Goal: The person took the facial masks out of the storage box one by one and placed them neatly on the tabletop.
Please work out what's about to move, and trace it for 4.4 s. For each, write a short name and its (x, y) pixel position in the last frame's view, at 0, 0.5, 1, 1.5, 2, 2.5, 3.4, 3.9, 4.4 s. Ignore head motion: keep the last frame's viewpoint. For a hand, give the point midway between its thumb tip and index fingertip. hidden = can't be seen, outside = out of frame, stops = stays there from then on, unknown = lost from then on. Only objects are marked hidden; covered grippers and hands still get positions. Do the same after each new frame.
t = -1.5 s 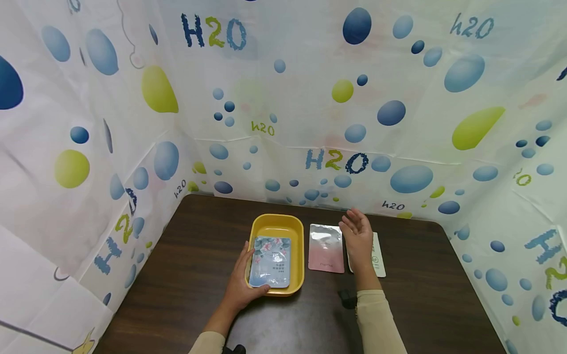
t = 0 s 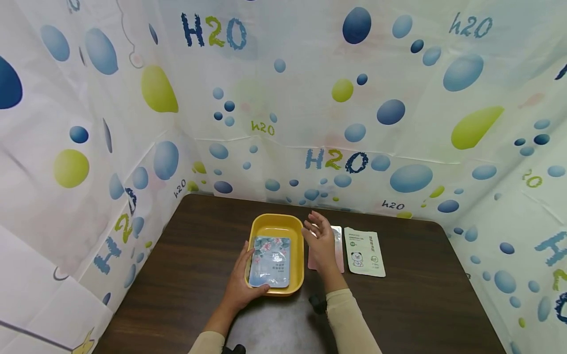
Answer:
right hand: (300, 220) (290, 228) (282, 237) (278, 240) (279, 240) (277, 242) (267, 245) (271, 243) (276, 238)

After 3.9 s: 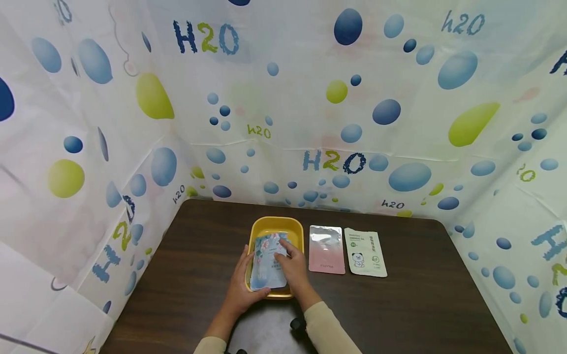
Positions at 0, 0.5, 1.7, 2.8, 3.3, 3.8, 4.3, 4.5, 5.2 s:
blue floral facial mask packet: (269, 260) (274, 255) (295, 233) (332, 219) (350, 215) (366, 216) (384, 219) (391, 221) (403, 237)
right hand: (270, 246) (276, 240) (300, 219) (340, 205) (358, 203) (376, 204) (394, 207) (401, 210) (409, 228)

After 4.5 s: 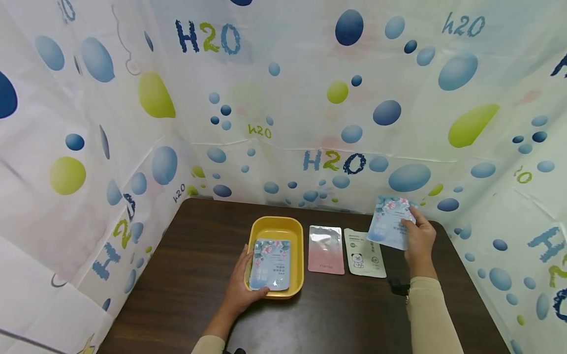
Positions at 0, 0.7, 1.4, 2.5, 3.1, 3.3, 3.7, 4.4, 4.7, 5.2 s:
blue floral facial mask packet: (391, 222) (403, 238) (407, 258) stops
right hand: (401, 211) (409, 229) (411, 248) (399, 260) (396, 262) (395, 261) (398, 260) (408, 249) (408, 243) (402, 235)

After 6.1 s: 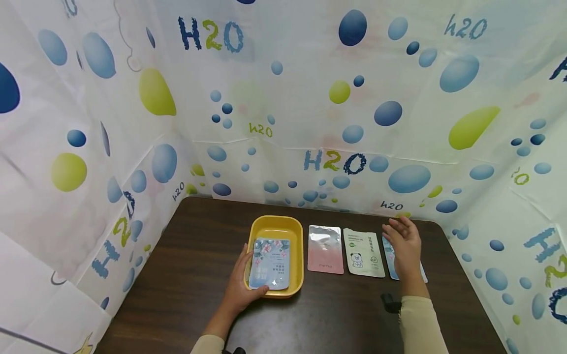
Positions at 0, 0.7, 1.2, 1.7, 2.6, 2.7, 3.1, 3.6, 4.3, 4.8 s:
right hand: (387, 220) (362, 212) (344, 212) (324, 215) (290, 233) (289, 234) (279, 241) (275, 244) (271, 245) (266, 247)

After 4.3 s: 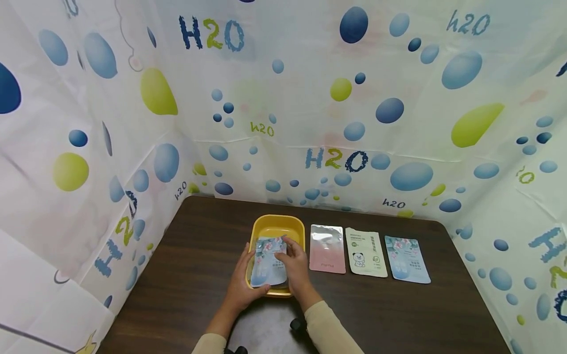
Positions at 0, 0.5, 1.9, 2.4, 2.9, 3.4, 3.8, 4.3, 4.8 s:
blue floral facial mask packet: (269, 262) (270, 265) (283, 255) (294, 251) (309, 250) (327, 252) (334, 266) (331, 281) (331, 287)
right hand: (272, 245) (268, 246) (287, 235) (300, 231) (314, 230) (332, 231) (336, 244) (332, 257) (333, 261)

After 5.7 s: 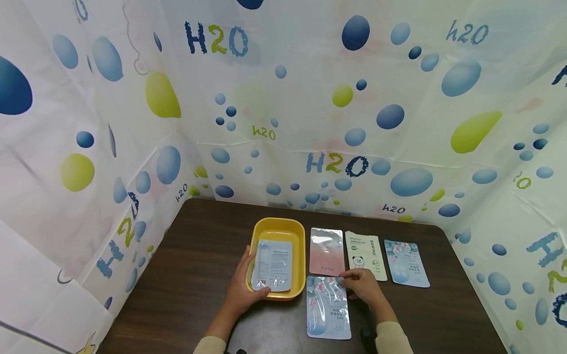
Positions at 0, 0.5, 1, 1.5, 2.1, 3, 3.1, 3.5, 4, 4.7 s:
right hand: (333, 280) (338, 277) (340, 271) (343, 261) (341, 246) (317, 228) (315, 225) (310, 220) (297, 223) (289, 233)

